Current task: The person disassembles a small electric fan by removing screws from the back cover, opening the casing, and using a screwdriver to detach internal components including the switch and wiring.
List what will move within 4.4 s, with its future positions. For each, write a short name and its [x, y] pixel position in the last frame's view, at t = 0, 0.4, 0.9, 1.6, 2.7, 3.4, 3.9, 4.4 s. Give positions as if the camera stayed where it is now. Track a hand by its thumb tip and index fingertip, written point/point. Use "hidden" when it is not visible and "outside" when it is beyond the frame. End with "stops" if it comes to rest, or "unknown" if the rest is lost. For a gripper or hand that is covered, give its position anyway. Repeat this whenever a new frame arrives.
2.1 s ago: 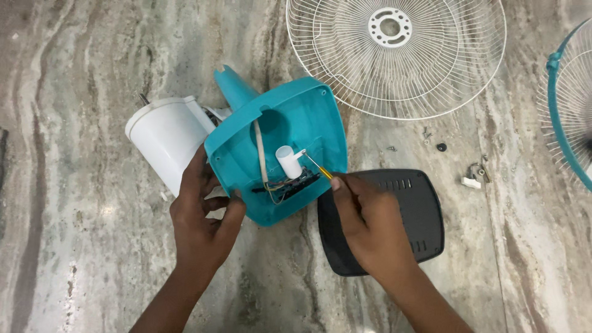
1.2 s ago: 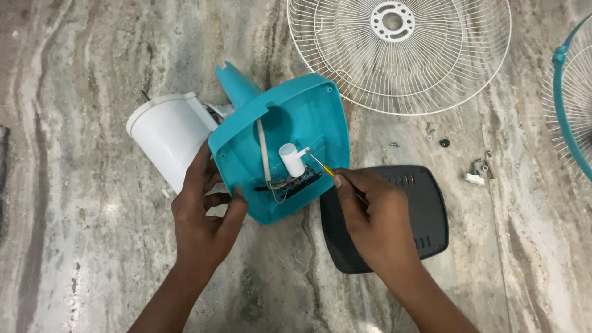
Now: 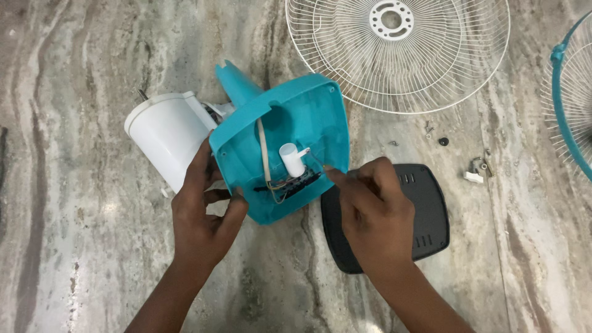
teal fan base housing: [278, 146] [275, 148] [272, 141] [260, 147] [250, 149] stops
yellow screwdriver: [324, 166] [333, 179] [314, 174] [307, 181] [320, 190] [319, 191] [321, 198] [303, 180]
white cylindrical capacitor: [291, 160] [291, 160] [285, 159] [279, 172] [269, 174] stops
left hand: [239, 191]/[210, 135] [236, 189]/[202, 134] [276, 196]/[272, 165] [286, 203]/[269, 163] [272, 191]/[258, 167] [273, 194]/[260, 170] [274, 193]/[262, 167] [276, 189]/[262, 166]
right hand: [339, 184]/[333, 171] [329, 189]/[330, 170] [321, 183]/[321, 179] [311, 191]/[308, 179] [319, 200]/[311, 182] [317, 197]/[313, 179] [311, 199]/[309, 180] [311, 197]/[305, 181]

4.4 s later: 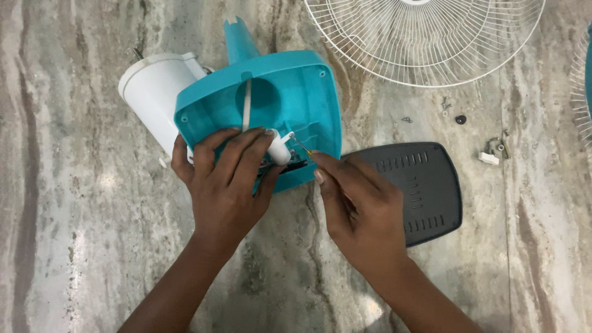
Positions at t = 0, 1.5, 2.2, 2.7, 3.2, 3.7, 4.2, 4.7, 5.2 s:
yellow screwdriver: [312, 154] [315, 160] [316, 163] [317, 158] [312, 160] [317, 160] [314, 159] [314, 157] [325, 166]
right hand: [320, 174]/[315, 155] [322, 175]/[317, 154] [318, 183]/[307, 164] [319, 173]/[325, 164] [320, 179]/[310, 164] [323, 172]/[325, 165] [318, 174]/[321, 158] stops

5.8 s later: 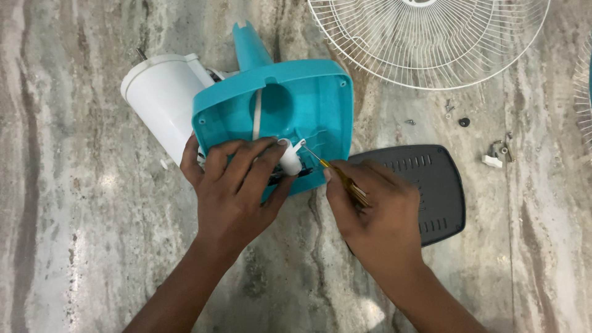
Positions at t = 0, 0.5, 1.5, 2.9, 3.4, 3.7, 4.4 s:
yellow screwdriver: [337, 174] [323, 162] [314, 159] [321, 165] [320, 163] [325, 161] [329, 165]
right hand: [330, 177]/[331, 165] [328, 176]/[329, 161] [323, 182]/[321, 167] [322, 183]/[324, 162] [332, 180]/[325, 162] [337, 178]/[329, 155] [303, 165]/[317, 148]

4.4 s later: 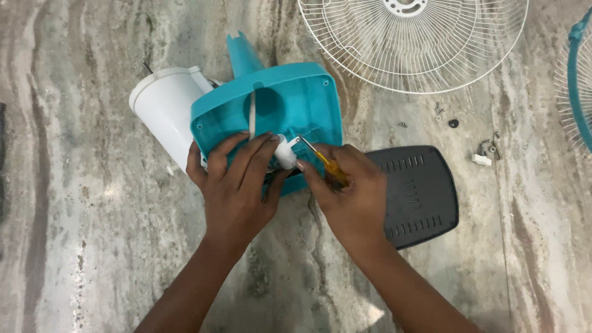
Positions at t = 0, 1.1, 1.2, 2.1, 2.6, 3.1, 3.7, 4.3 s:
teal fan base housing: [266, 127] [265, 130] [267, 130] [265, 131] [262, 133] [262, 136] [262, 130] [255, 133]
yellow screwdriver: [326, 162] [433, 144] [438, 134] [442, 125] [415, 144] [322, 185] [313, 207] [314, 219]
white cylindrical capacitor: [285, 154] [275, 160] [278, 159] [272, 148] [277, 158] [283, 157] stops
black switch assembly with wires: [292, 173] [292, 173] [292, 173] [292, 173] [292, 173] [292, 173] [287, 183] [278, 188]
left hand: [285, 171]/[274, 141] [281, 174]/[269, 145] [282, 172]/[271, 144] [276, 168]/[260, 147] [277, 174]/[268, 154] [211, 149]/[172, 126] [192, 139]/[188, 107] [178, 142]/[176, 110]
right hand: [301, 163]/[314, 147] [403, 141]/[404, 137] [415, 134]/[419, 131] [424, 116]/[425, 122] [393, 129]/[378, 152] [305, 188]/[310, 169] [310, 189]/[312, 170] [313, 186]/[307, 171]

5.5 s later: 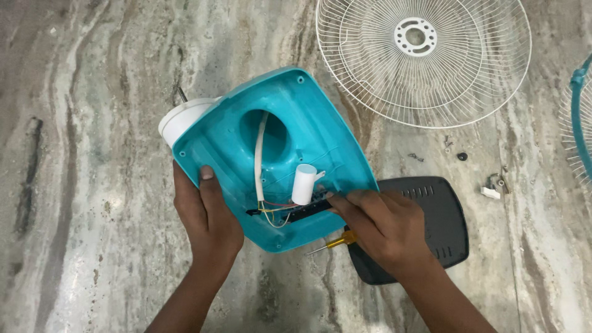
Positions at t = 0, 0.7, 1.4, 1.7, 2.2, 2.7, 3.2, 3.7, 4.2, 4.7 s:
teal fan base housing: [274, 159] [269, 152] [296, 156] [313, 161] [308, 149] [294, 165] [289, 143] [301, 150] [333, 179] [319, 175]
yellow screwdriver: [337, 242] [356, 241] [364, 177] [369, 183] [388, 183] [380, 210] [341, 222] [344, 235] [343, 224] [380, 224]
white cylindrical capacitor: [303, 184] [303, 184] [316, 181] [319, 203] [319, 203] [319, 203] [321, 182] [319, 181] [328, 184] [297, 163]
black switch assembly with wires: [310, 210] [313, 216] [331, 179] [328, 238] [313, 266] [313, 266] [310, 215] [307, 219] [307, 219] [325, 234]
left hand: [204, 168]/[203, 138] [201, 163]/[193, 132] [259, 174]/[233, 140] [271, 186]/[232, 139] [260, 199]/[231, 167] [267, 205]/[268, 180] [254, 191]/[271, 172] [254, 197]/[268, 173] [303, 228]/[298, 190] [275, 214]/[287, 192]
right hand: [337, 213]/[334, 197] [331, 217]/[339, 194] [338, 191]/[342, 177] [340, 195]/[346, 172] [380, 186]/[363, 192] [363, 211]/[356, 203] [311, 230]/[325, 196] [314, 228]/[326, 188] [332, 210]/[333, 187] [346, 212]/[347, 190]

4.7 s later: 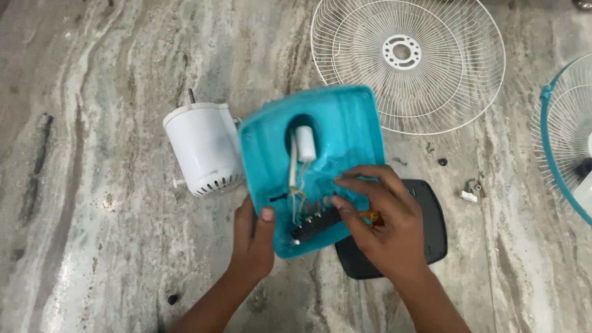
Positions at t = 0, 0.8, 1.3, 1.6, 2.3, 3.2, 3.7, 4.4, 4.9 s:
teal fan base housing: [312, 169] [303, 162] [301, 161] [301, 163] [303, 166] [307, 166] [308, 165] [303, 162] [308, 165]
yellow screwdriver: [368, 215] [325, 234] [337, 236] [336, 231] [331, 221] [336, 227] [335, 225] [337, 229] [339, 225]
black switch assembly with wires: [316, 222] [304, 229] [313, 217] [312, 215] [310, 212] [314, 213] stops
left hand: [268, 205]/[280, 187] [258, 198]/[274, 183] [254, 195]/[271, 187] [255, 197]/[272, 185] [257, 196]/[272, 188] [263, 197]/[277, 184] stops
right hand: [336, 203]/[338, 181] [318, 240]/[322, 221] [341, 219]/[328, 205] [336, 217]/[325, 200] [329, 217]/[320, 196] [319, 220]/[320, 202] [319, 218]/[319, 199] [323, 215]/[323, 198] [324, 214]/[321, 196]

